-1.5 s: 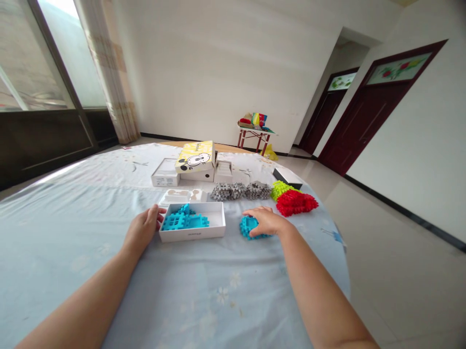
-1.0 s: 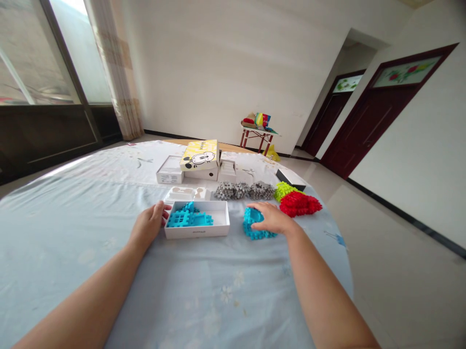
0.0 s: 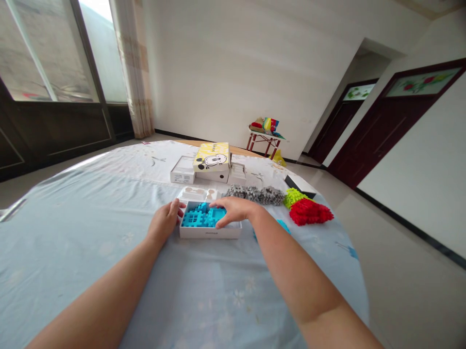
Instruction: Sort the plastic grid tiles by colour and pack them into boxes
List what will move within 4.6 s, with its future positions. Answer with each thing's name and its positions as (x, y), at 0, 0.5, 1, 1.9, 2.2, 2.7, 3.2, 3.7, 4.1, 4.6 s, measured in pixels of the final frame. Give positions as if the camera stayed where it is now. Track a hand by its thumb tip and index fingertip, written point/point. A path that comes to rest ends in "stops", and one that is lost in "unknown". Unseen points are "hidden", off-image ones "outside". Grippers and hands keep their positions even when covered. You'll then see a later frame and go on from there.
solid blue grid tile: (282, 226) (282, 226) (282, 226) (282, 226) (282, 226) (282, 226) (283, 227) (281, 226) (250, 208) (230, 215)
right hand: (218, 229)/(208, 208) (215, 228)/(205, 209) (213, 223)/(207, 206) (218, 211)/(212, 209) (223, 211)/(216, 206) (276, 231)/(270, 211) (283, 240)/(273, 217) (281, 236)/(273, 215) (250, 222)/(244, 198) (234, 226)/(225, 206)

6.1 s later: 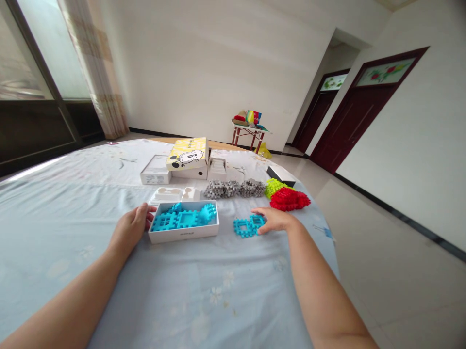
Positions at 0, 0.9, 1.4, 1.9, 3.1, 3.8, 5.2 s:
blue open-frame grid tile: (257, 221) (259, 217) (252, 214) (219, 202) (203, 199) (189, 202) (188, 208)
right hand: (260, 233)/(251, 212) (258, 226)/(254, 209) (253, 223)/(251, 207) (226, 213)/(216, 193) (209, 198)/(206, 192) (197, 201)/(190, 196) (217, 199)/(213, 195)

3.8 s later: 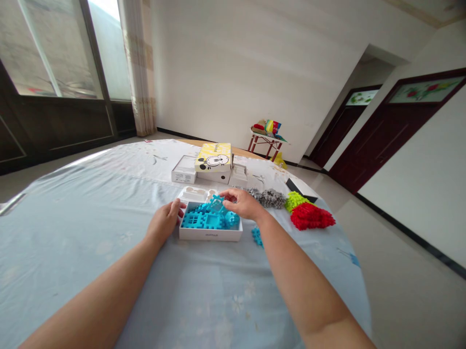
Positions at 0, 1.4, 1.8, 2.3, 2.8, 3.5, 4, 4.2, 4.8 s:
blue open-frame grid tile: (258, 237) (258, 237) (259, 234) (255, 228) (253, 222) (259, 217) (240, 208) (233, 212) (232, 214)
right hand: (225, 204)/(218, 198) (243, 204)/(238, 199) (256, 245)/(257, 225) (259, 239)/(252, 220) (257, 227)/(253, 220) (264, 214)/(261, 211) (246, 205)/(243, 200) (237, 211)/(234, 206) (235, 221)/(233, 217)

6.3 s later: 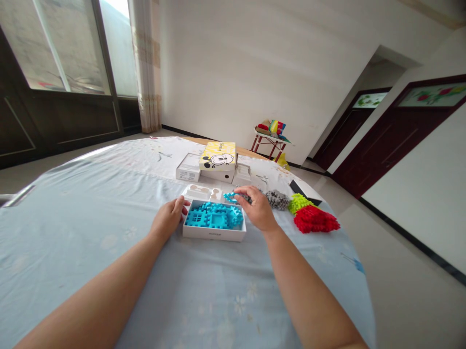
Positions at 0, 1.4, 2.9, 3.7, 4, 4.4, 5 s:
blue open-frame grid tile: (232, 197) (219, 214) (234, 216) (236, 204) (236, 214) stops
right hand: (236, 198)/(233, 195) (221, 207)/(219, 208) (237, 216)/(235, 215) (241, 206)/(237, 202) (246, 221)/(242, 216) (238, 224)/(234, 212) (239, 231)/(237, 212)

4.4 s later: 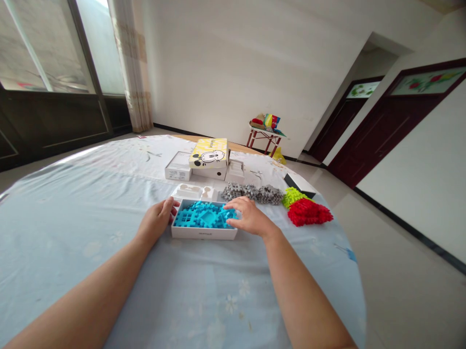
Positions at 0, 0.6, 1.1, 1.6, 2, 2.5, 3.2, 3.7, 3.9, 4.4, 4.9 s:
blue open-frame grid tile: (229, 214) (228, 216) (227, 213) (228, 213) (223, 199) (202, 210) stops
left hand: (175, 199)/(180, 207) (175, 199)/(181, 207) (180, 203)/(184, 207) (181, 205)/(184, 207) (180, 204)/(184, 208) (180, 202)/(184, 209) (185, 207)/(184, 208) (172, 200)/(178, 204) (170, 201)/(172, 199) (171, 187)/(171, 179) (185, 195)/(189, 186)
right hand: (229, 223)/(224, 211) (230, 230)/(228, 211) (228, 217)/(225, 213) (228, 221)/(229, 216) (229, 200)/(229, 197) (204, 205)/(202, 203) (231, 212)/(231, 204) (246, 205)/(240, 211) stops

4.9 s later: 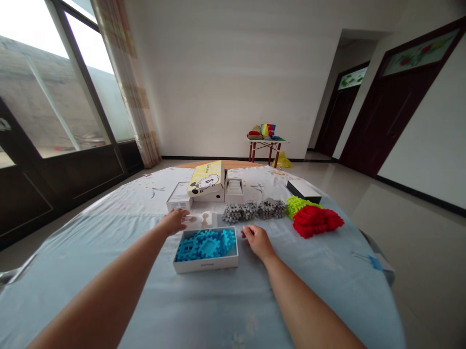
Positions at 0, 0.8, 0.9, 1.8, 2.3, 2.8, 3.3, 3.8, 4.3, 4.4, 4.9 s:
white phone box: (207, 253) (207, 253) (207, 253) (207, 253) (207, 253) (206, 263) (204, 263) (246, 207) (274, 178) (274, 181) (276, 188)
white moulded box insert: (197, 220) (206, 242) (206, 245) (205, 244) (205, 244) (204, 243) (204, 244) (248, 190) (275, 170) (276, 172) (277, 179)
left hand: (187, 226)/(191, 216) (193, 246)/(199, 230) (193, 249)/(201, 232) (189, 253)/(191, 228) (190, 259)/(192, 232) unknown
right hand: (244, 227)/(241, 235) (245, 227)/(241, 235) (245, 227)/(241, 234) (236, 232)/(233, 222) (231, 238)/(229, 226) (236, 272)/(232, 219) (237, 271)/(230, 220) (273, 215)/(273, 182) (278, 183)/(294, 171) (276, 184)/(293, 173) (275, 189)/(293, 182)

